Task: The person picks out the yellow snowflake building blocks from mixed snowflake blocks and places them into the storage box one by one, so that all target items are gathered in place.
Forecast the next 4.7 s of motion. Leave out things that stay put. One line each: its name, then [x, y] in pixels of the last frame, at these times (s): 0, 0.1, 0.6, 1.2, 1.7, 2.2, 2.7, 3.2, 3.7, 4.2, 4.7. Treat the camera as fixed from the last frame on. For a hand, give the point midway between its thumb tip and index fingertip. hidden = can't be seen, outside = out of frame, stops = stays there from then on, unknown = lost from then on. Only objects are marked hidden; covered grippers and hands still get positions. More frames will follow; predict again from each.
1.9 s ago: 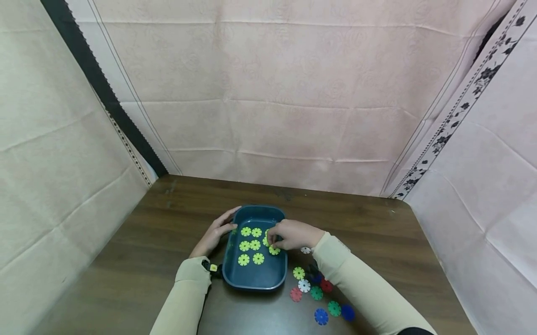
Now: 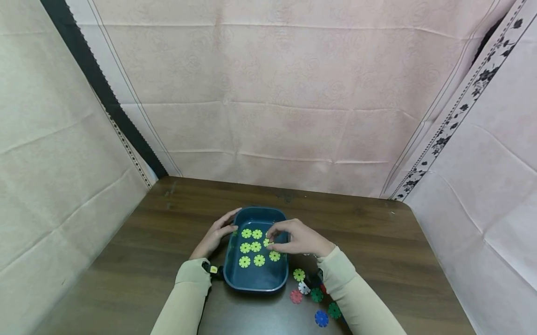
yellow snowflake block: [299, 274] [299, 274] [299, 274] [299, 274] [299, 274] [298, 274] [301, 269] [301, 268] [301, 268] [301, 267] [300, 261]
right hand: [266, 245] [268, 243] [279, 241] [298, 268] [297, 276] [295, 274] [297, 269] [297, 268] [298, 268] [299, 266] [299, 259]

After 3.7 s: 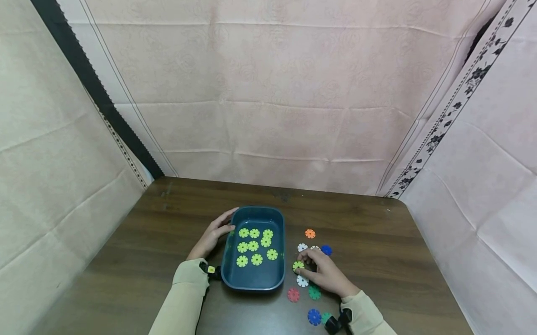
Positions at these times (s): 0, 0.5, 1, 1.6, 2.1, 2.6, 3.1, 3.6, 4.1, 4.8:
yellow snowflake block: [298, 266] [298, 266] [297, 259] [297, 254] [267, 256] [258, 272] [258, 275] stops
right hand: [295, 266] [296, 265] [296, 258] [296, 252] [264, 254] [252, 269] [253, 270] [253, 269] [251, 267] [281, 245]

